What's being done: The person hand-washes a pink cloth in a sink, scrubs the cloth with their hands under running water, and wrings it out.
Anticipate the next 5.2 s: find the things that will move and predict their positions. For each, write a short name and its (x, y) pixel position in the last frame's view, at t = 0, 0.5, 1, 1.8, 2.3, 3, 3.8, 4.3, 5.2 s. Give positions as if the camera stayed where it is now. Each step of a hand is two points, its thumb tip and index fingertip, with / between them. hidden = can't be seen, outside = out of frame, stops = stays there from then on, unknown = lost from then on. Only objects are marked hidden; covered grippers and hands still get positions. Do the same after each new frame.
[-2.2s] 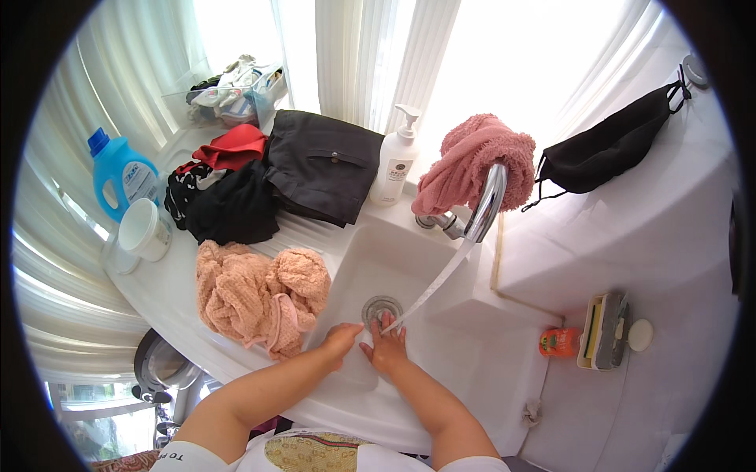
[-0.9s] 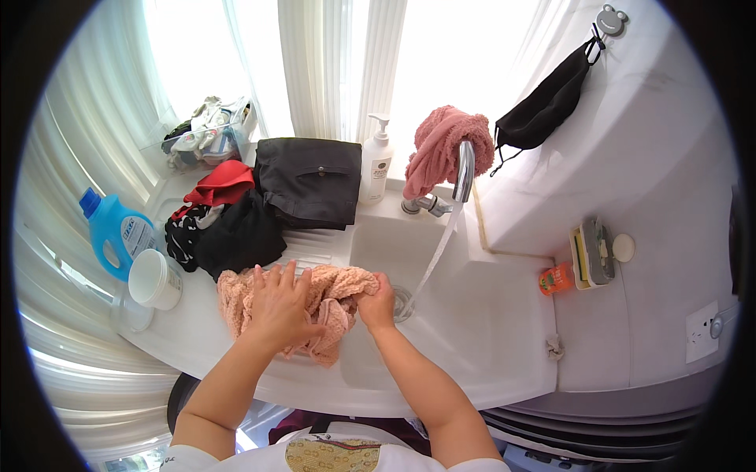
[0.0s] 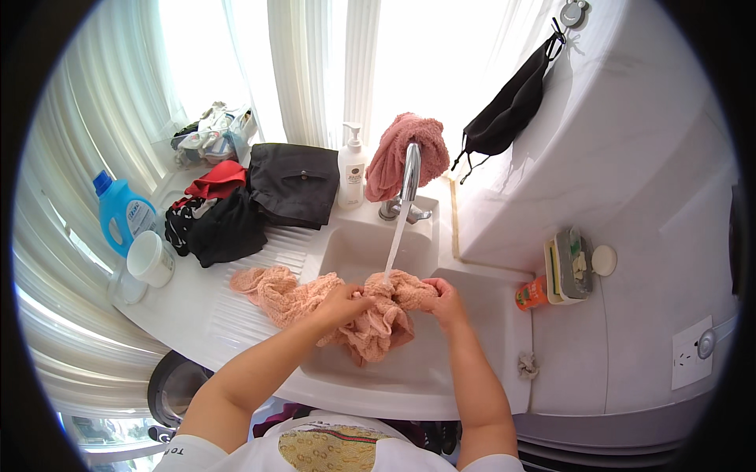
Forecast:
peach-pink textured cloth: (354, 313) (345, 318) (433, 316) (383, 325) (409, 297) (395, 335) (389, 336) (399, 334) (395, 347)
left hand: (378, 304)/(373, 297) (326, 322)/(331, 298) (391, 305)/(383, 290) (362, 293)/(357, 283) (370, 265)/(357, 249) (357, 322)/(347, 302) (344, 313)/(352, 316) (359, 338)/(359, 337) (356, 327)/(346, 326)
right hand: (417, 301)/(420, 282) (370, 351)/(366, 320) (499, 295)/(497, 293) (390, 337)/(389, 314) (457, 297)/(456, 270) (373, 334)/(378, 330) (429, 340)/(436, 328) (430, 356)/(436, 342) (431, 344)/(433, 330)

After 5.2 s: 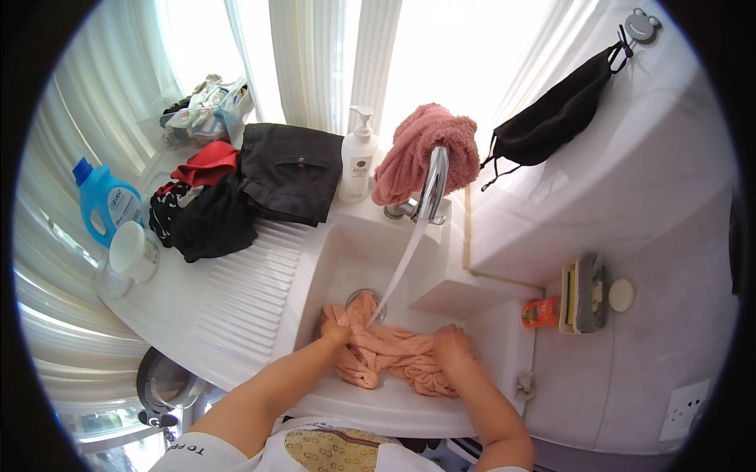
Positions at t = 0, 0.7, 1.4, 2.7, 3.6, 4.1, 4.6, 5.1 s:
peach-pink textured cloth: (390, 348) (391, 336) (363, 323) (422, 352) (388, 334) (413, 350) (414, 353) (385, 336)
left hand: (351, 328)/(341, 325) (354, 311)/(356, 307) (339, 284)/(374, 290) (364, 335)/(350, 317) (337, 281)/(367, 286) (353, 296)/(369, 304) (365, 313)/(367, 321) (342, 288)/(346, 287)
right hand: (429, 352)/(431, 336) (416, 309)/(415, 299) (363, 332)/(370, 315) (370, 330)/(375, 311) (399, 314)/(386, 300) (357, 312)/(365, 302) (371, 314)/(372, 314) (404, 290)/(387, 289)

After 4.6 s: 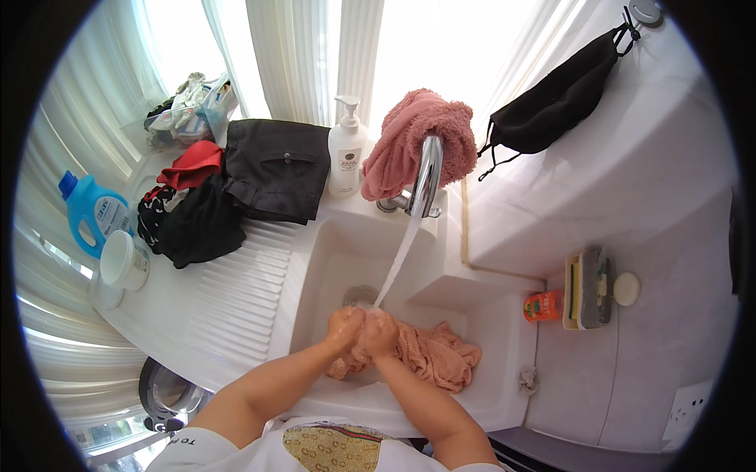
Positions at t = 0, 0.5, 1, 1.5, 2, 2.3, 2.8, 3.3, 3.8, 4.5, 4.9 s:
peach-pink textured cloth: (413, 350) (382, 334) (362, 313) (390, 322) (409, 344) (407, 347) (385, 342) (374, 321) (382, 331) (414, 347) (414, 347)
left hand: (361, 311)/(364, 318) (335, 287)/(341, 285) (318, 264)/(346, 255) (338, 272)/(363, 277) (341, 283)/(365, 286) (347, 289)/(355, 293) (356, 296)/(358, 291) (334, 270)/(353, 258) (342, 293)/(363, 304) (362, 296)/(371, 303) (361, 306)/(368, 311)
right hand: (367, 312)/(369, 312) (400, 286)/(382, 285) (366, 334)/(378, 296) (400, 321)/(392, 300) (357, 309)/(379, 289) (354, 301)/(363, 299) (366, 302)/(368, 301) (363, 315)/(372, 293) (382, 341)/(375, 310) (368, 308)/(372, 304) (376, 308)/(372, 311)

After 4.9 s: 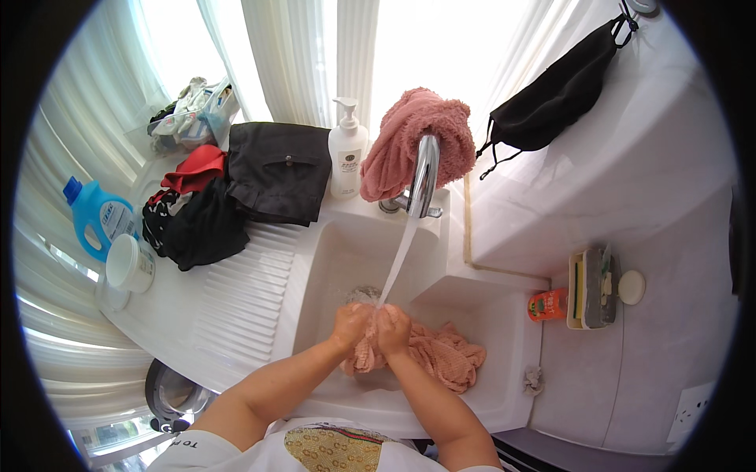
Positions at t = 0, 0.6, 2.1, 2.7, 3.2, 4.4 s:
peach-pink textured cloth: (419, 348) (380, 332) (381, 327) (383, 328) (413, 341) (374, 325)
left hand: (366, 307)/(373, 312) (353, 278)/(363, 271) (352, 273)/(355, 257) (365, 290)/(366, 273) (357, 283)/(375, 291) (330, 277)/(356, 272)
right hand: (380, 308)/(377, 312) (371, 288)/(373, 279) (392, 322)/(404, 310) (389, 283)/(384, 275) (365, 291)/(372, 289) (383, 314)/(387, 287)

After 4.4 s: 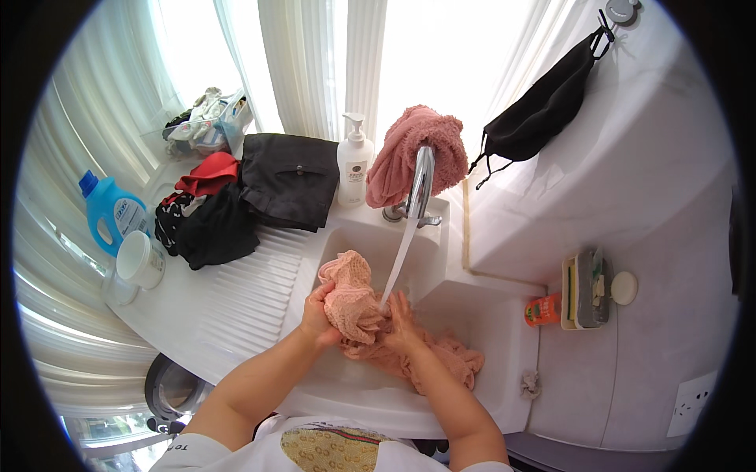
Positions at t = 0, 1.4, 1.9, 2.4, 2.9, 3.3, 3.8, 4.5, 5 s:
peach-pink textured cloth: (376, 328) (414, 344) (342, 318) (348, 331) (387, 312) (373, 315) (376, 316) (366, 339) (368, 317)
left hand: (335, 280)/(360, 276) (372, 302)/(377, 300) (302, 260)/(312, 258) (345, 341)/(349, 301) (370, 315)/(371, 282) (361, 331)/(357, 303) (356, 301)/(372, 288) (358, 313)/(366, 319) (355, 319)/(348, 288)
right hand: (385, 319)/(390, 294) (375, 306)/(381, 309) (350, 351)/(356, 312) (371, 362)/(372, 329) (398, 354)/(403, 321) (368, 324)/(385, 301) (392, 327)/(392, 307) (366, 313)/(371, 315) (366, 320)/(378, 292)

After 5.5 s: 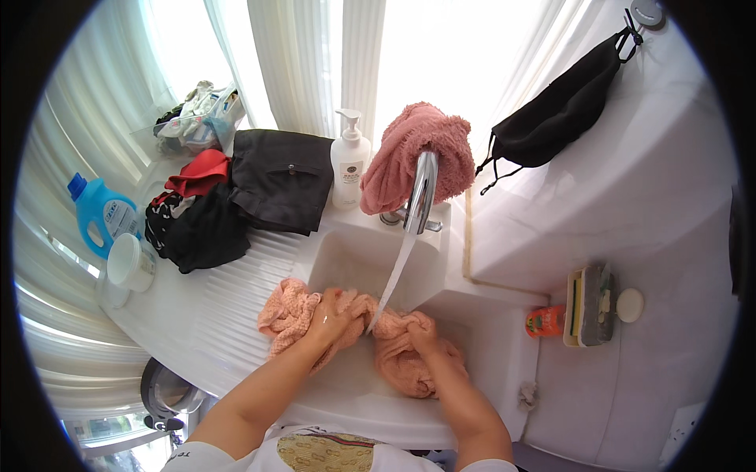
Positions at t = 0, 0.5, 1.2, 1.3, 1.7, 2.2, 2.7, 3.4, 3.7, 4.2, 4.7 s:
peach-pink textured cloth: (369, 324) (381, 345) (368, 336) (363, 345) (396, 356) (372, 356) (396, 352) (374, 341) (377, 346) (353, 343) (342, 326)
left hand: (359, 316)/(344, 288) (334, 375)/(352, 348) (338, 294)/(359, 295) (332, 291)/(366, 302) (348, 313)/(366, 321) (360, 325)/(344, 312) (343, 349)/(340, 333) (344, 306)/(363, 310) (344, 308)/(360, 310) (306, 314)/(306, 292) (314, 341)/(334, 294)
right hand: (408, 324)/(402, 320) (359, 386)/(358, 348) (366, 341)/(380, 309) (344, 357)/(373, 316) (341, 337)/(359, 325) (367, 335)/(377, 324) (364, 340)/(372, 318) (335, 345)/(371, 312) (343, 333)/(367, 320) (343, 345)/(357, 309) (370, 367)/(371, 332)

